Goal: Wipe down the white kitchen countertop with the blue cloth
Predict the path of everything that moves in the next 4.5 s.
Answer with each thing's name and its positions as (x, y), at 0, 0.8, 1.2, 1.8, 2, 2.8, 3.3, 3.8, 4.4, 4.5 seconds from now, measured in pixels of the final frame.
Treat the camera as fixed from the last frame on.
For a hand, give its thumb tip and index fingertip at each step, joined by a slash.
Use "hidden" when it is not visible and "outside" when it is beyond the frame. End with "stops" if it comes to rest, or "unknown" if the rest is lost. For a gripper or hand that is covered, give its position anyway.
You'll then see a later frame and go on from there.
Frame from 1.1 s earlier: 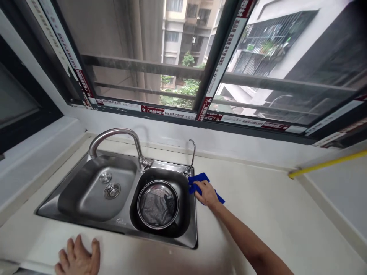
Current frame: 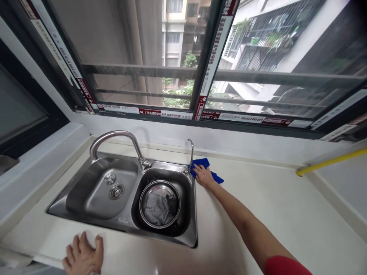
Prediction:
blue cloth: (203, 168) (203, 182) (201, 168) (200, 169) (200, 170) (204, 186) (201, 168) (202, 168) (200, 168) (198, 166)
right hand: (196, 176)/(192, 170) (196, 191)/(192, 185) (196, 179)/(192, 172) (194, 178)/(191, 171) (193, 179)/(191, 172) (196, 198)/(193, 188) (195, 178)/(191, 172) (196, 178)/(192, 172) (195, 177)/(191, 170) (194, 176)/(190, 170)

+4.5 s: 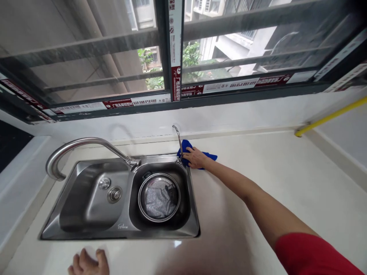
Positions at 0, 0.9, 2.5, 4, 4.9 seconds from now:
blue cloth: (191, 154) (195, 159) (196, 160) (200, 169) (197, 161)
right hand: (188, 165)/(183, 159) (186, 167)/(185, 162) (182, 153)/(183, 151) (190, 158)/(192, 156) (186, 152)/(186, 151)

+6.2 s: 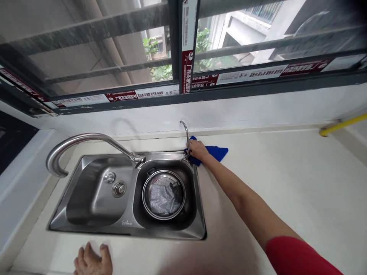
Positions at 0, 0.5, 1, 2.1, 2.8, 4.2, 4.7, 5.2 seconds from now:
blue cloth: (204, 154) (207, 164) (228, 195) (207, 153) (210, 175) (210, 161) (217, 189) (266, 273)
left hand: (101, 243)/(87, 244) (99, 247)/(87, 246) (99, 247)/(87, 245) (100, 245)/(88, 245) (99, 249)/(88, 246) (100, 248)/(88, 247) (99, 252)/(88, 247) (99, 253)/(88, 248)
right hand: (188, 150)/(188, 147) (195, 154)/(195, 152) (216, 184)/(213, 179) (197, 159)/(190, 150) (198, 184)/(194, 183) (195, 162)/(192, 154) (208, 194)/(199, 187) outside/(237, 264)

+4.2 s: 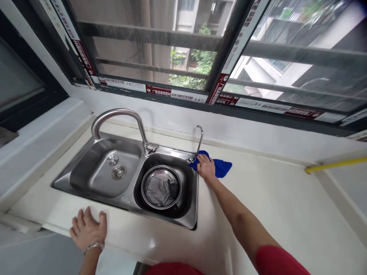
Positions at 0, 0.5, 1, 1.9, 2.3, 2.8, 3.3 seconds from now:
blue cloth: (212, 166) (213, 190) (241, 265) (214, 197) (219, 243) (197, 243) (231, 232)
right hand: (199, 163)/(196, 157) (205, 193)/(198, 185) (231, 272)/(219, 253) (202, 194)/(201, 182) (212, 249)/(201, 232) (187, 246)/(180, 228) (226, 232)/(223, 215)

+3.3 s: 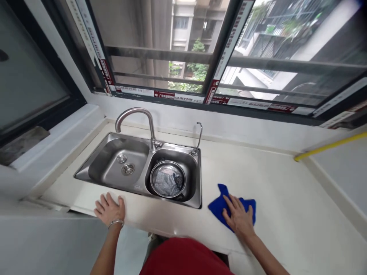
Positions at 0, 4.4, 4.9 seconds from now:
blue cloth: (231, 209) (195, 143) (207, 144)
right hand: (227, 209)/(224, 196) (191, 143)/(186, 140) (201, 144)/(198, 141)

